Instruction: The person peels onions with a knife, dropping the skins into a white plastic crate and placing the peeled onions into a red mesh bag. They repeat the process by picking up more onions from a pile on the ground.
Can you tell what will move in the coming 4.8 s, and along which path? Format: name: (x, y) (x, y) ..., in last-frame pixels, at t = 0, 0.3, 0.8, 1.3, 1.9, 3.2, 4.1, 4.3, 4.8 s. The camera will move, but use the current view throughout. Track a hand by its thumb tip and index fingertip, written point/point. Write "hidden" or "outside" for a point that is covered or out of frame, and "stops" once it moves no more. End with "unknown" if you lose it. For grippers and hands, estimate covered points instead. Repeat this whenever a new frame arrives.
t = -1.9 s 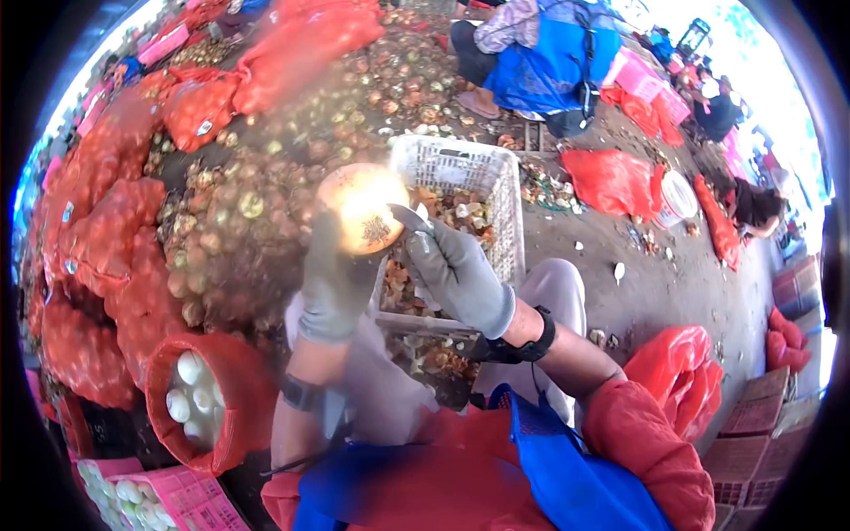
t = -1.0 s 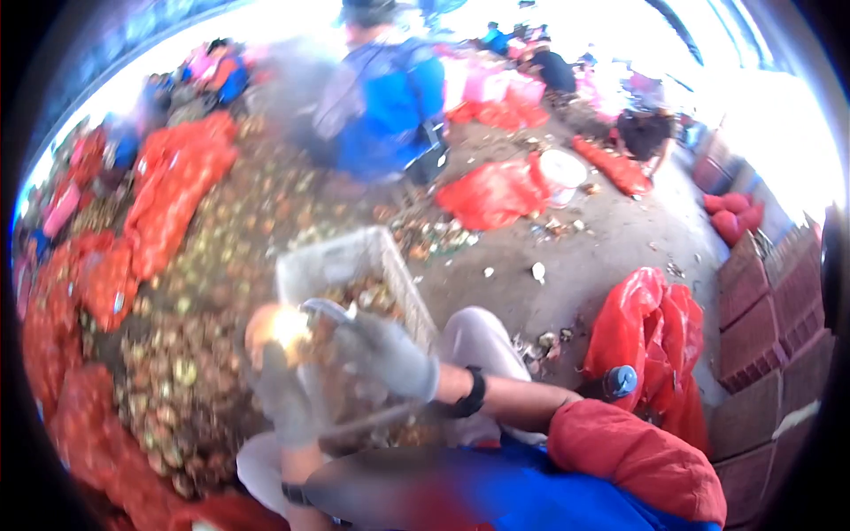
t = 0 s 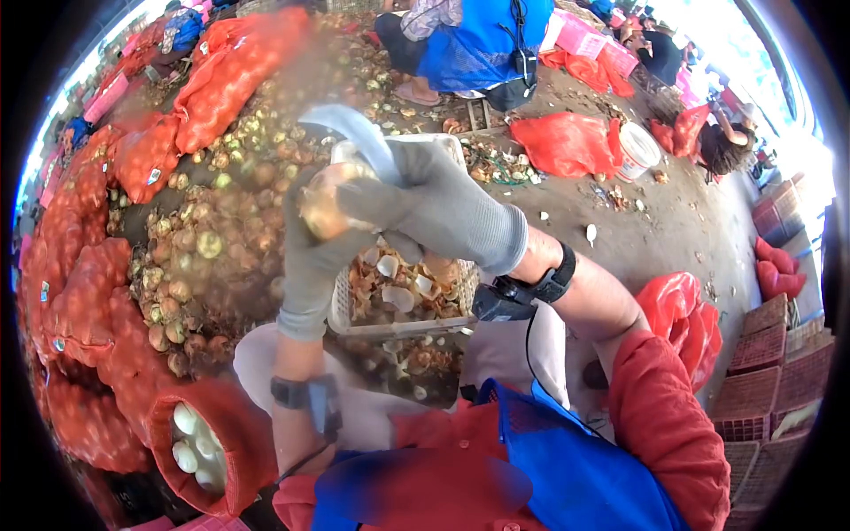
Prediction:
curved peeling knife: (365, 139) (337, 34) (390, 245) (421, 237) (441, 204) (374, 175) (358, 222) (409, 158) (381, 244)
large round onion: (337, 203) (365, 214) (362, 232) (371, 245) (357, 245) (321, 231) (333, 232) (340, 248) (349, 244)
left hand: (367, 233)/(316, 169) (365, 231)/(354, 185) (348, 244)/(355, 200) (378, 268)/(367, 204) (381, 272)/(361, 204) (276, 255)/(303, 196) (324, 245)/(309, 190) (304, 251)/(326, 204) (324, 237)/(342, 203)
right hand: (343, 183)/(364, 212) (342, 71)/(332, 107) (425, 251)/(415, 233) (429, 230)/(423, 215) (458, 213)/(458, 211) (395, 200)/(356, 199) (380, 228)/(352, 190) (415, 177)/(389, 160) (396, 240)/(385, 185)

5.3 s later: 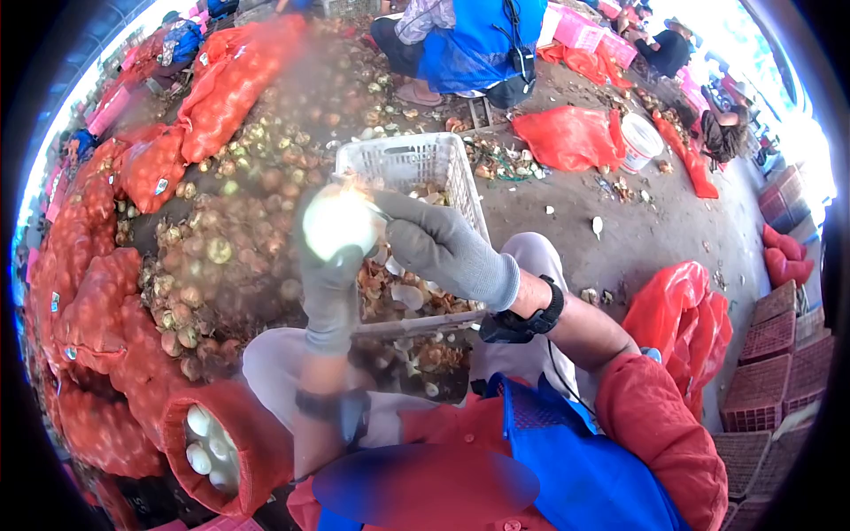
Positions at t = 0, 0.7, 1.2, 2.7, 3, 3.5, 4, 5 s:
curved peeling knife: (380, 212) (390, 236) (384, 230) (413, 157) (396, 237) (429, 176) (425, 178) (415, 185)
large round onion: (340, 224) (355, 238) (354, 227) (348, 233) (360, 241) (371, 258) (355, 238) (378, 239)
left hand: (337, 239)/(334, 190) (350, 257)/(353, 200) (336, 256)/(337, 185) (328, 236)/(341, 200) (366, 247)/(351, 203) (352, 274)/(357, 199) (328, 251)/(351, 206) (398, 262)/(358, 196)
right hand: (393, 222)/(369, 194) (401, 243)/(378, 194) (403, 248)/(365, 211) (428, 188)/(422, 157) (404, 241)/(385, 190) (426, 186)/(410, 172) (397, 221)/(389, 174) (413, 215)/(408, 161)

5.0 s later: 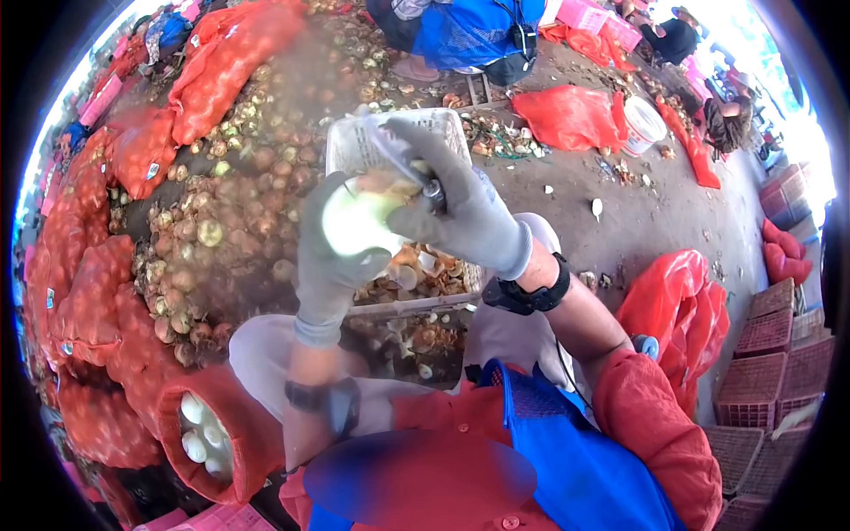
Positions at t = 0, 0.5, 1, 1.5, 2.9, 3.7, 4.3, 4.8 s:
curved peeling knife: (402, 162) (423, 148) (411, 165) (404, 199) (339, 204) (419, 188) (491, 178) (498, 162)
large round onion: (363, 220) (323, 207) (307, 217) (174, 430) hidden hidden hidden hidden
brownish onion: hidden hidden hidden hidden (240, 224) (430, 203) (427, 194) (412, 212)
left hand: (384, 245)/(343, 174) (328, 239)/(306, 171) (272, 240)/(290, 177) (163, 409)/(160, 367) (235, 226)/(244, 206) (443, 192)/(425, 160) (435, 204)/(389, 141) (443, 251)/(397, 165)
right hand: (400, 194)/(395, 136) (415, 190)/(414, 158) (430, 180)/(434, 164) (418, 218)/(415, 200) (353, 234)/(336, 230) (462, 252)/(455, 267) (475, 199)/(463, 216) (473, 190)/(466, 146)

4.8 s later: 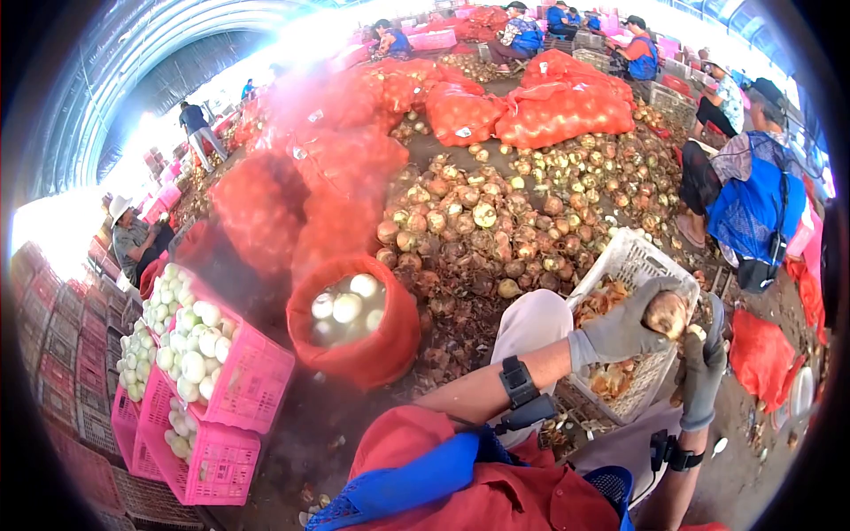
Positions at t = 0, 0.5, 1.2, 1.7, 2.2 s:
curved peeling knife: (715, 325) (723, 275) (642, 349) (685, 333) (638, 365)
brownish onion: (667, 313) (642, 314) (645, 331) (644, 334) (641, 323)
left hand: (662, 348)/(679, 283) (636, 313)/(639, 298) (648, 346)/(653, 315) (647, 351)/(652, 304) (649, 320)/(656, 314)
right hand: (695, 331)/(706, 304) (702, 296)/(692, 290) (661, 364)/(664, 349) (683, 356)/(682, 345) (631, 384)/(623, 379)

